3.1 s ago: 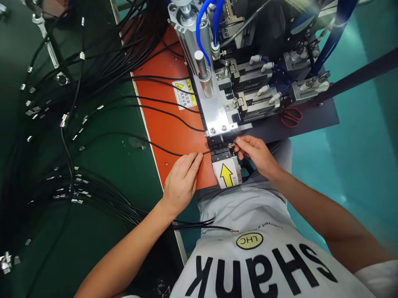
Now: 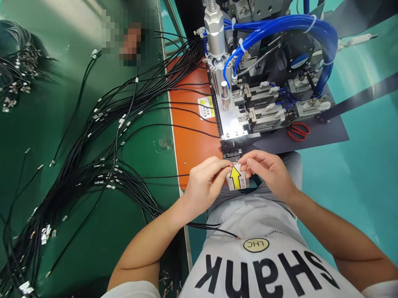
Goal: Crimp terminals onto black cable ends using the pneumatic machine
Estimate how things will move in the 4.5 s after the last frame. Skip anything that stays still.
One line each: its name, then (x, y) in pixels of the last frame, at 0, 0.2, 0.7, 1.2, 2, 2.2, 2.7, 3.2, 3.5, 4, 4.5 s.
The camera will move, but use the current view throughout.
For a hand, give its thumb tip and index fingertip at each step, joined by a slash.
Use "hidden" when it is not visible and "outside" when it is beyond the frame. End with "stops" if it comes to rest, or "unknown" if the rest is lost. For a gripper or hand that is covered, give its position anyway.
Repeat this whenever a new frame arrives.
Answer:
black cable with stripped end: (171, 176) (175, 176) (177, 176) (177, 179) (176, 183) stops
left hand: (228, 170)/(233, 169) (233, 167)/(236, 167) (231, 168)/(234, 167) (232, 171)/(233, 169) (230, 165)/(229, 166) (230, 164)/(228, 165) (230, 166)/(229, 166) (228, 164)/(225, 166) (226, 163)/(224, 167) (225, 163)/(224, 166) (231, 172)/(230, 171)
right hand: (246, 161)/(240, 165) (242, 163)/(239, 161) (243, 164)/(243, 166) (238, 166)/(239, 164) (231, 169)/(233, 171) (230, 169)/(233, 171) (231, 169)/(233, 171) (229, 169)/(231, 172) (230, 167)/(234, 168) (230, 167)/(232, 167) (234, 166)/(235, 170)

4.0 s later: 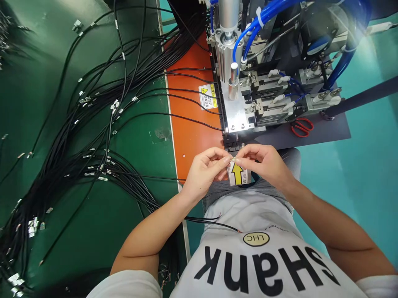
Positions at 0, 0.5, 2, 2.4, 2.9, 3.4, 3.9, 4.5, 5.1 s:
black cable with stripped end: (173, 179) (174, 179) (176, 179) (176, 179) (177, 178) (182, 170) (185, 153) (188, 150) (188, 149)
left hand: (232, 158)/(229, 161) (237, 167)/(235, 167) (237, 163)/(232, 165) (236, 163)/(231, 165) (236, 163)/(232, 165) (240, 173)/(244, 169) (232, 148)/(237, 145) (229, 150)/(238, 144) (229, 149)/(238, 145)
right hand: (236, 162)/(237, 162) (240, 161)/(241, 166) (238, 163)/(238, 164) (237, 163)/(238, 164) (239, 163)/(238, 162) (245, 166)/(246, 171) (249, 142)/(250, 146) (247, 141)/(247, 144) (246, 141)/(247, 144)

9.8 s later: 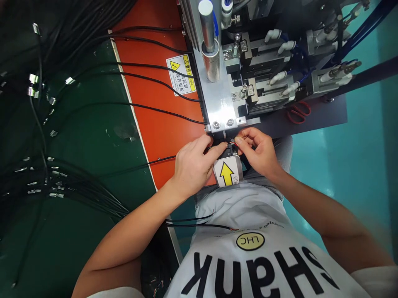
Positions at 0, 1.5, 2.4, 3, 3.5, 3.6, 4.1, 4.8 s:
black cable with stripped end: (149, 162) (149, 163) (154, 159) (157, 155) (155, 156) (155, 156) (154, 157) (153, 160)
right hand: (236, 139)/(238, 141) (235, 139)/(235, 140) (240, 145)/(241, 143) (249, 141)/(241, 135) (239, 132)/(239, 142) (239, 133)/(239, 142) (239, 135)/(239, 142) (239, 137)/(241, 144)

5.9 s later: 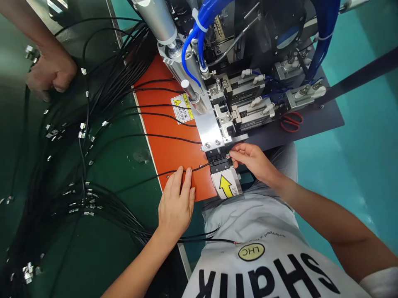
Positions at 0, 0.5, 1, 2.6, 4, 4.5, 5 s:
black cable with stripped end: (157, 175) (158, 175) (157, 175) (140, 125) stops
black cable with stripped end: hidden hidden hidden hidden (101, 226) (130, 237) (146, 234)
left hand: (194, 190)/(191, 170) (194, 190)/(191, 171) (194, 190)/(191, 171) (85, 161)/(83, 154) (75, 208)/(97, 206) (149, 226)/(123, 211) (160, 211)/(140, 194)
right hand: (228, 152)/(230, 156) (229, 151)/(232, 159) (230, 153)/(231, 156) (246, 230)/(237, 214) (186, 278)/(182, 276) (173, 271)/(184, 243) (196, 266)/(197, 246)

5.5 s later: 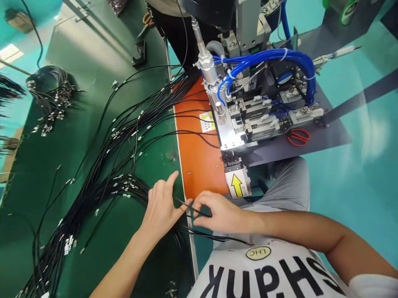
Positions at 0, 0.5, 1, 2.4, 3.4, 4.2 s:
black cable with stripped end: (183, 203) (181, 183) (187, 173) (189, 182) (189, 187) (190, 188)
left hand: (187, 197)/(174, 173) (212, 194)/(211, 182) (233, 180)/(232, 174) (239, 173)/(241, 170) (240, 173)/(237, 175) (237, 172)/(235, 175)
right hand: (195, 221)/(195, 215) (228, 192)/(223, 188) (245, 176)/(241, 173) (240, 172)/(242, 175) stops

